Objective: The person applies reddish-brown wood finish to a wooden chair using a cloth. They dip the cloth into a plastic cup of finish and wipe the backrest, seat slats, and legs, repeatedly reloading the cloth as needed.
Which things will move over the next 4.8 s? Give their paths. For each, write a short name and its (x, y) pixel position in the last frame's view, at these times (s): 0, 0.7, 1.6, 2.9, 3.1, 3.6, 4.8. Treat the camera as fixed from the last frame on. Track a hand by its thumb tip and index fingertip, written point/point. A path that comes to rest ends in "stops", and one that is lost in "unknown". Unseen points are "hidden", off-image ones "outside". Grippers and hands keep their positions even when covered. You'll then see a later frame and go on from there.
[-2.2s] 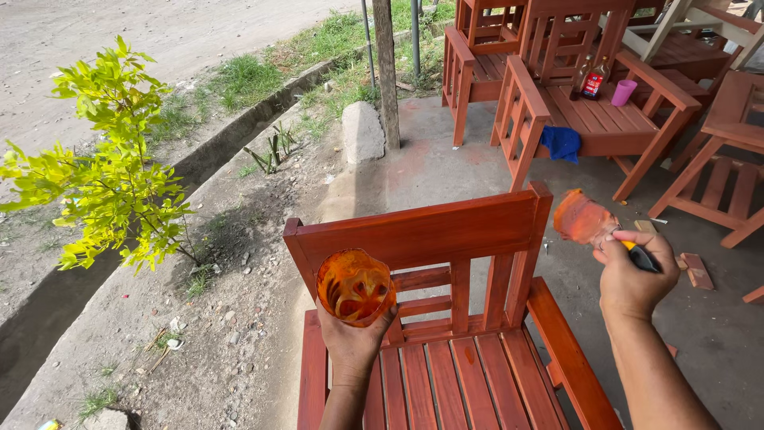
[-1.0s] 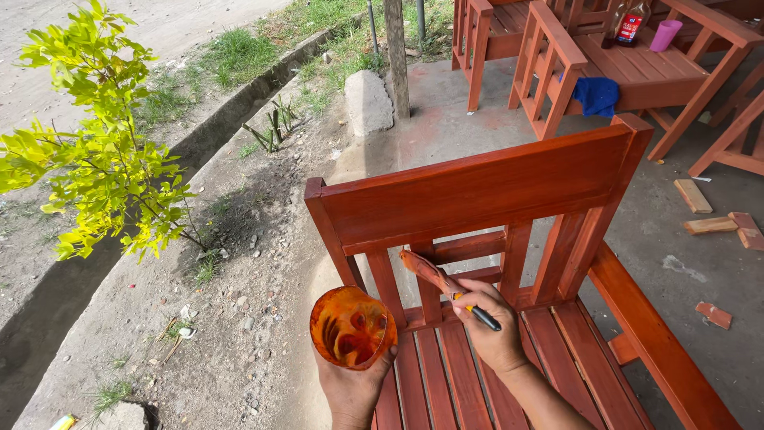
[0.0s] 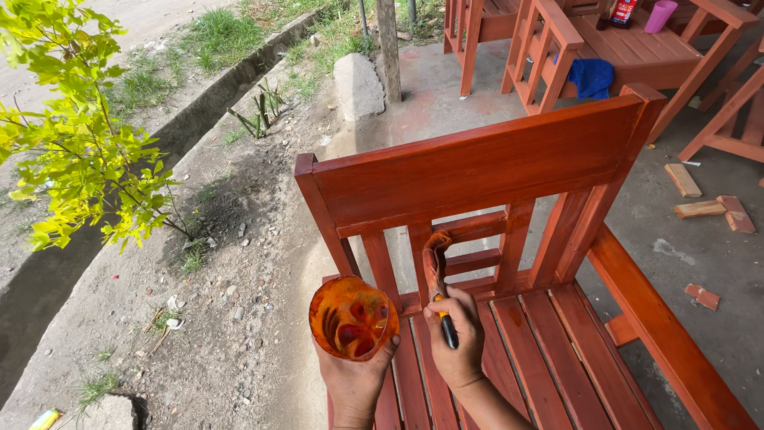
orange-stained plastic cup: (353, 318) (370, 322) (370, 329) (382, 320) (388, 307) (390, 304) (360, 321)
cloth-wrapped brush with black and yellow handle: (438, 289) (543, 295) (487, 311) (533, 293) (549, 263) (564, 246) (445, 335)
left hand: (397, 335)/(341, 312) (415, 339)/(360, 316) (411, 346)/(359, 323) (425, 338)/(371, 313) (432, 325)/(374, 300) (435, 322)/(379, 296) (401, 334)/(347, 319)
right hand: (429, 308)/(434, 307) (540, 306)/(544, 304) (489, 325)/(490, 320) (559, 288)/(544, 284) (578, 260)/(562, 254) (589, 263)/(591, 256) (458, 354)/(451, 356)

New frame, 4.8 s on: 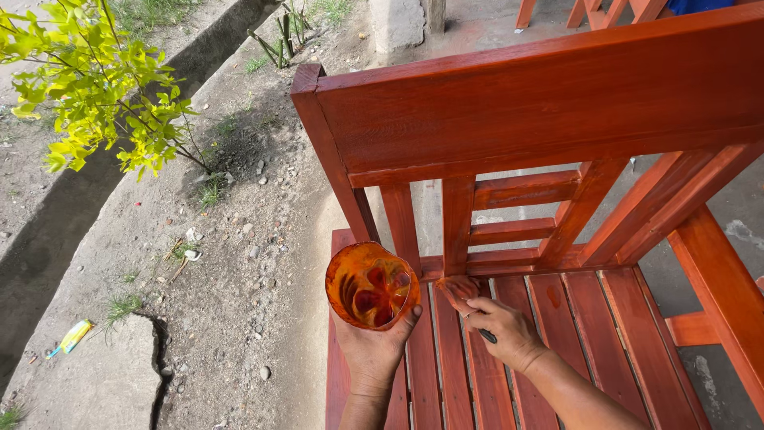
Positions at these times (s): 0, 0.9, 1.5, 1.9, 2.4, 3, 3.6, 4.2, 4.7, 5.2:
orange-stained plastic cup: (372, 285) (371, 277) (339, 279) (336, 284) (328, 292) (331, 294) (339, 295) (422, 282) (440, 270) (449, 274)
cloth-wrapped brush with black and yellow handle: (467, 306) (501, 225) (427, 255) (427, 299) (423, 291) (430, 295) (421, 308) (554, 300) (643, 311) (597, 308)
left hand: (419, 306)/(358, 280) (422, 296)/(360, 266) (376, 294)/(332, 268) (383, 301)/(330, 278) (374, 311)/(319, 285) (378, 312)/(324, 288) (384, 316)/(340, 290) (471, 307)/(406, 272) (490, 296)/(427, 262) (499, 300)/(435, 266)
right hand: (479, 328)/(471, 329) (511, 259)/(506, 259) (435, 290)/(434, 294) (437, 326)/(435, 329) (438, 306)/(429, 305) (437, 311)/(432, 306) (431, 325)/(428, 322) (572, 322)/(568, 315) (641, 307)/(650, 308) (618, 303)/(623, 308)

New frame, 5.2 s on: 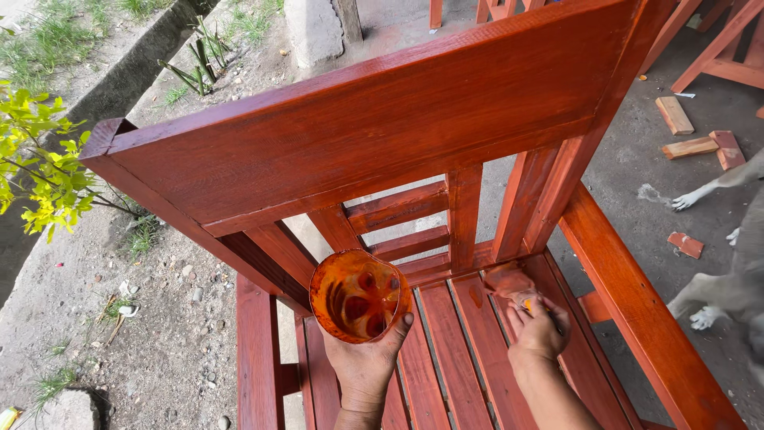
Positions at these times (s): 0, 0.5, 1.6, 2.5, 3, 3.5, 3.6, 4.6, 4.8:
orange-stained plastic cup: (361, 297) (362, 282) (362, 273) (382, 278) (381, 277) (377, 273) (383, 275) (382, 282) (387, 277)
cloth-wrapped brush with black and yellow handle: (521, 297) (544, 246) (607, 209) (545, 279) (554, 249) (617, 258) (570, 265) (541, 255) (531, 268)
left hand: (409, 315)/(348, 290) (415, 305)/(349, 273) (419, 299)/(350, 263) (436, 301)/(366, 269) (433, 299)/(361, 267) (430, 296)/(359, 265) (437, 298)/(367, 266) stops
right hand: (537, 290)/(543, 293) (574, 239)/(555, 235) (629, 227)/(647, 234) (534, 289)/(545, 290) (565, 237)/(576, 241) (609, 266)/(623, 274) (562, 272)/(575, 274) (532, 273)/(533, 266) (524, 274)/(524, 269)

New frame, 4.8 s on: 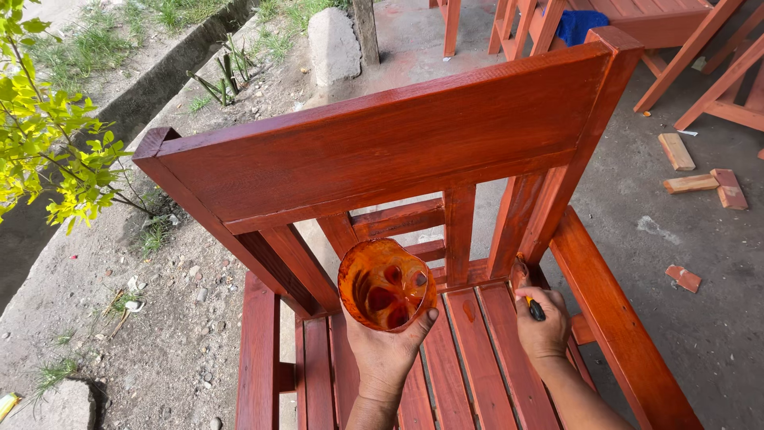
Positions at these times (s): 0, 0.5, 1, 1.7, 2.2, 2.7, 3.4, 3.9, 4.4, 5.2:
orange-stained plastic cup: (386, 285) (387, 268) (392, 264) (396, 270) (392, 278) (388, 285) (383, 281) (380, 284) (381, 293) (378, 301)
cloth-wrapped brush with black and yellow handle: (525, 289) (579, 225) (567, 238) (552, 231) (545, 234) (552, 230) (550, 247) (559, 237) (547, 261) (552, 273)
left hand: (432, 309)/(372, 278) (438, 294)/(373, 261) (445, 288)/(375, 253) (449, 296)/(380, 260) (446, 302)/(375, 266) (440, 311)/(374, 272) (431, 303)/(373, 266) (431, 307)/(364, 271) (429, 314)/(367, 285) (426, 321)/(368, 292)
right hand: (518, 294)/(518, 289) (565, 232)/(568, 229) (563, 237)/(565, 235) (534, 236)/(537, 230) (525, 249)/(532, 246) (536, 244)/(535, 234) (538, 251)/(537, 259) (548, 243)/(545, 254) (535, 269)/(535, 274) (540, 280)/(542, 287)

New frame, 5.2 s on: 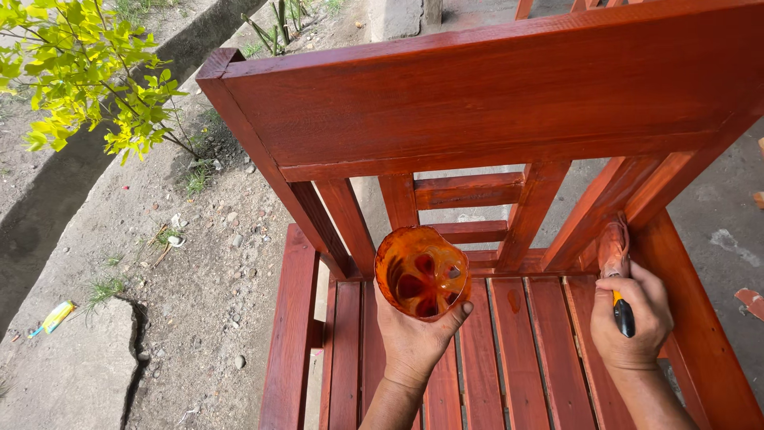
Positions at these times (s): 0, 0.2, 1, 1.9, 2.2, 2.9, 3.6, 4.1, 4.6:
orange-stained plastic cup: (421, 274) (432, 271) (449, 275) (424, 283) (416, 283) (314, 299) (282, 304) (301, 300) (298, 300)
cloth-wrapped brush with black and yellow handle: (617, 274) (605, 279) (601, 288) (594, 285) (624, 314) (441, 310) (405, 294) (400, 276) (398, 276)
left hand: (473, 303)/(410, 262) (482, 304)/(417, 262) (500, 309)/(436, 263) (470, 317)/(411, 272) (464, 317)/(403, 269) (354, 331)/(310, 290) (319, 339)/(284, 295) (336, 338)/(299, 291) (335, 337)/(301, 294)
right hand: (600, 279)/(602, 287) (590, 285)/(593, 288) (589, 293)/(593, 291) (586, 290)/(587, 286) (620, 309)/(633, 307) (431, 301)/(441, 301) (399, 308)/(396, 302) (397, 291)/(393, 296) (397, 294)/(396, 285)

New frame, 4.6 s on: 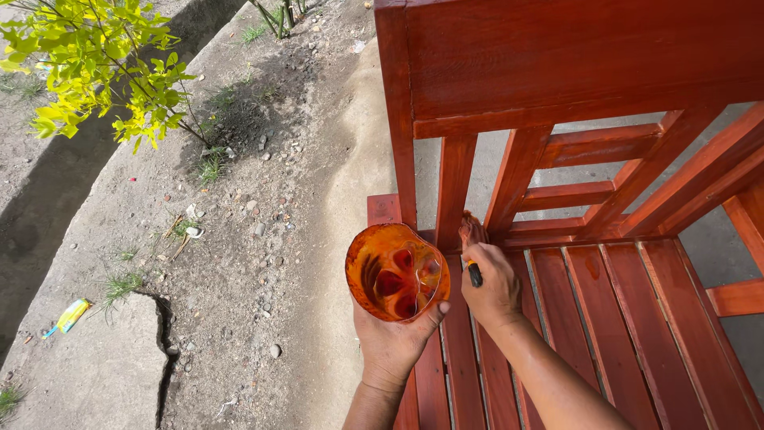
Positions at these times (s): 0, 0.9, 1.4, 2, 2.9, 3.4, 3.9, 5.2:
orange-stained plastic cup: (396, 272) (388, 272) (397, 272) (401, 287) (399, 293) (388, 305) (388, 346) (390, 330)
cloth-wrapped brush with black and yellow handle: (472, 250) (473, 298) (443, 334) outside (446, 392) (445, 363) (448, 411) outside
left hand: (448, 306)/(393, 267) (436, 303)/(386, 265) (448, 305)/(384, 267) (454, 320)/(386, 276) (454, 324)/(380, 277) (441, 329)/(371, 301) (447, 378)/(359, 341) (441, 360)/(374, 317)
right hand: (471, 268)/(470, 258) (481, 315)/(469, 314) (439, 342)/(435, 345) outside (419, 304)/(417, 288) (447, 379)/(442, 384) outside outside

